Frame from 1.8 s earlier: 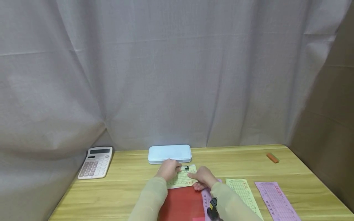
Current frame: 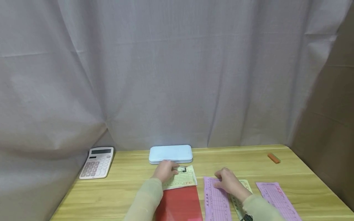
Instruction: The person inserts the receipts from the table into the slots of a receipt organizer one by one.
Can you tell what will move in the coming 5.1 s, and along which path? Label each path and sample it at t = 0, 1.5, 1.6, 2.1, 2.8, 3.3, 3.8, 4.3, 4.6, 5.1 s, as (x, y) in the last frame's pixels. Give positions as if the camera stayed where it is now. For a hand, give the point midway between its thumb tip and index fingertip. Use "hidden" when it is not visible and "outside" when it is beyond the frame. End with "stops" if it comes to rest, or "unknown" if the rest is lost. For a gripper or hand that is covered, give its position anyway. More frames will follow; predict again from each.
pink receipt: (217, 200) (206, 191) (203, 186) (198, 177) (193, 186) (184, 186) (180, 184) stops
right hand: (220, 179) (220, 174) (220, 171) (219, 171) (213, 182) (204, 183) (198, 182) stops

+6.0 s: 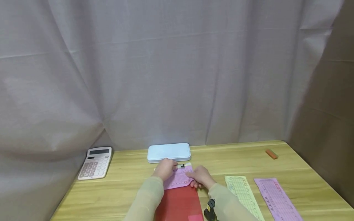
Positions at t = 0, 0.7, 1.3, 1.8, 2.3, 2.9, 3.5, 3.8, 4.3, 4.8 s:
yellow receipt: (243, 197) (243, 197) (243, 197) (243, 197) (243, 197) (243, 197) (244, 200) (242, 200) (234, 198) (218, 189)
right hand: (194, 177) (194, 176) (197, 176) (206, 176) (222, 178) (242, 179) (243, 180) (243, 180) (244, 179) (237, 176)

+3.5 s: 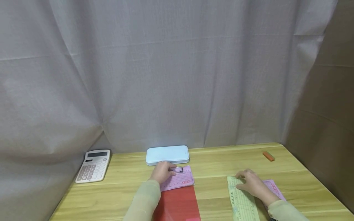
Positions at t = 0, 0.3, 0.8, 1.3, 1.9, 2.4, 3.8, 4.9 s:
yellow receipt: (243, 200) (242, 200) (234, 198) (218, 189) (199, 186) (190, 186) (177, 184) (178, 184)
right hand: (241, 181) (241, 181) (242, 181) (235, 178) (220, 179) (210, 179) (196, 179) (195, 178)

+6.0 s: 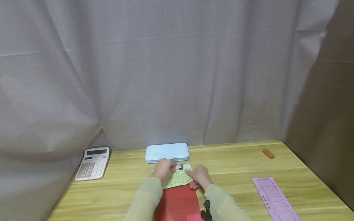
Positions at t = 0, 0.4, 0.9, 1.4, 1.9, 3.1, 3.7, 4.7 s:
pink receipt: (274, 199) (274, 199) (274, 199) (274, 199) (274, 199) (274, 199) (274, 199) (265, 199)
right hand: (194, 174) (194, 174) (196, 176) (203, 176) (219, 176) (258, 178) (268, 177) (267, 180)

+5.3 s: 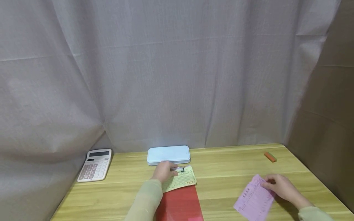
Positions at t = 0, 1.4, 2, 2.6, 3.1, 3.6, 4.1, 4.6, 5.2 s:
pink receipt: (256, 199) (217, 185) (199, 184) (185, 185) (180, 185) (180, 184) (179, 183) (180, 181) (179, 179)
right hand: (267, 185) (236, 177) (218, 179) (205, 180) (199, 180) (197, 181) (196, 180) stops

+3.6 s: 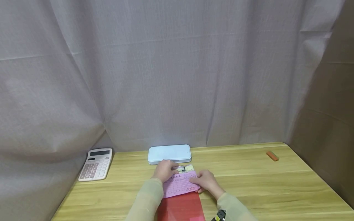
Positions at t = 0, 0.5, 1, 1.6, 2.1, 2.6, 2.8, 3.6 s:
pink receipt: (181, 184) (180, 183) (180, 181) (179, 179) stops

